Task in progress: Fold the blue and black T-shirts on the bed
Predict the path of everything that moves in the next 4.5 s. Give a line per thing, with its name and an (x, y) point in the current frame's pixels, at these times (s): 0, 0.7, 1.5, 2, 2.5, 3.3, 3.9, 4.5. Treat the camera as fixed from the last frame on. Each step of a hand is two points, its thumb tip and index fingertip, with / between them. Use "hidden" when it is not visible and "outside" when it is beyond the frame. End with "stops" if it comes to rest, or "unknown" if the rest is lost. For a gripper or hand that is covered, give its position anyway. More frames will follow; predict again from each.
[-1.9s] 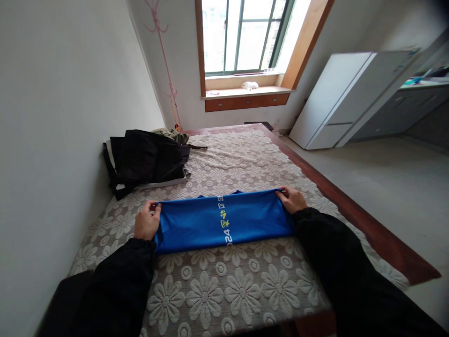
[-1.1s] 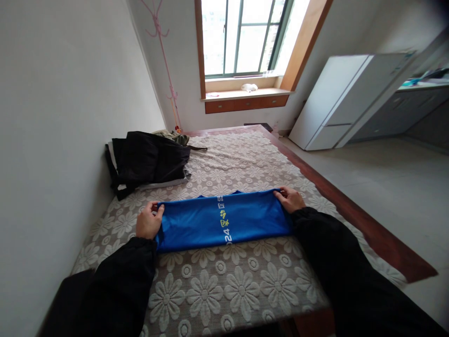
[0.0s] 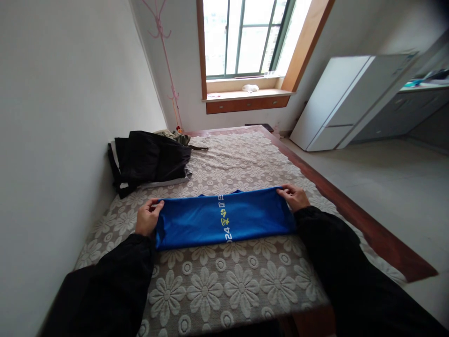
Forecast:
blue T-shirt: (224, 219) (230, 257) (221, 221) (233, 208) (224, 215) (233, 223) stops
left hand: (164, 202)/(162, 203) (123, 305)/(124, 295) (165, 238)/(165, 232) (160, 249)/(166, 244) (145, 260)/(145, 247) (271, 250)/(276, 237) (223, 253)/(231, 247) (212, 257)/(223, 258)

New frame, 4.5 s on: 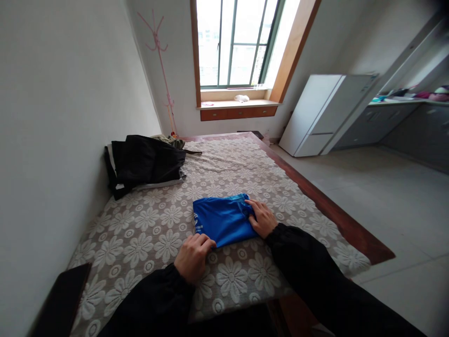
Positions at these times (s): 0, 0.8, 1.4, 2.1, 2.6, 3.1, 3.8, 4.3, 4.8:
blue T-shirt: (224, 220) (225, 223) (223, 224) (224, 223) (260, 196) (278, 187) (275, 188) (283, 187) (283, 187)
left hand: (205, 250)/(215, 251) (197, 221)/(201, 212) (196, 222)/(203, 214) (196, 222)/(202, 216) (198, 221)/(203, 216) (199, 222)/(203, 216) (199, 222)/(203, 214) (140, 179)/(136, 177) (130, 168)/(127, 170)
right hand: (251, 216)/(245, 200) (252, 218)/(253, 196) (244, 223)/(249, 219) (250, 225)/(240, 212) (289, 198)/(272, 185) (289, 182)/(287, 171) (262, 188)/(258, 178) (226, 203)/(221, 196) (226, 205)/(223, 202)

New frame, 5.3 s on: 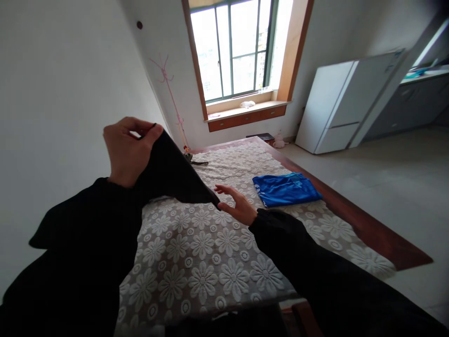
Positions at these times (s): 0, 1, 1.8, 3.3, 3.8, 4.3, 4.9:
black Pink Panther T-shirt: (174, 176) (145, 313) (194, 221) (208, 244) (197, 274) (205, 272) (211, 271)
left hand: (159, 126)/(153, 127) (114, 238)/(125, 223) (128, 176)/(123, 172) (257, 333)/(259, 282) (181, 213)/(179, 189) (176, 203)/(168, 209) (177, 205)/(163, 213)
right hand: (217, 205)/(214, 186) (154, 249)/(182, 218) (234, 139)/(229, 134) unknown

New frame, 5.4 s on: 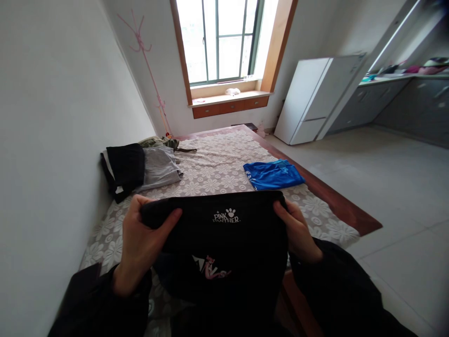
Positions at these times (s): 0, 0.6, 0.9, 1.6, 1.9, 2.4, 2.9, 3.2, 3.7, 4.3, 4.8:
black Pink Panther T-shirt: (221, 262) (222, 256) (216, 238) (213, 238) (213, 239) (214, 241) (214, 244) (214, 242) (214, 241) stops
left hand: (179, 208)/(156, 212) (184, 204)/(169, 199) (191, 196)/(187, 191) (182, 193)/(179, 195) (186, 199)/(177, 196) (187, 207)/(188, 196) (198, 211)/(197, 209) (200, 212)/(196, 210) (191, 202)/(188, 201) (189, 210)/(191, 193) (187, 212)/(185, 187)
right hand: (271, 202)/(260, 202) (247, 201)/(248, 201) (231, 172)/(234, 176) (223, 189)/(224, 190) (227, 187)/(229, 186) (226, 189)/(223, 182) (222, 194)/(223, 184) (222, 187)/(227, 182) (225, 183)/(230, 178) (226, 184)/(236, 180) (230, 185)/(231, 186)

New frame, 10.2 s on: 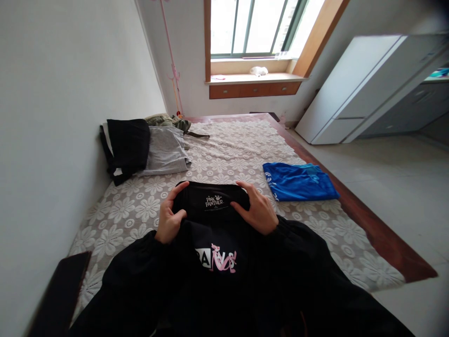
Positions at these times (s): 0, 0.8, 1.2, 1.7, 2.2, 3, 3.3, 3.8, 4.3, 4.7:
black Pink Panther T-shirt: (216, 259) (216, 260) (216, 260) (216, 259) (217, 260) (217, 259) (217, 260) (218, 264) (233, 281) (232, 216)
left hand: (186, 213)/(187, 184) (185, 213)/(187, 184) (185, 213)/(187, 184) (185, 213)/(186, 184) (184, 213)/(185, 184) (184, 212)/(186, 184) (184, 212)/(186, 184) (179, 199)/(182, 179) (155, 229)/(157, 226) unknown
right hand: (234, 203)/(235, 183) (234, 203)/(235, 184) (233, 202)/(235, 184) (233, 202)/(234, 184) (239, 196)/(239, 191) (238, 197)/(250, 205) (238, 198)/(253, 205) (247, 201)/(250, 204) (299, 197)/(285, 195) unknown

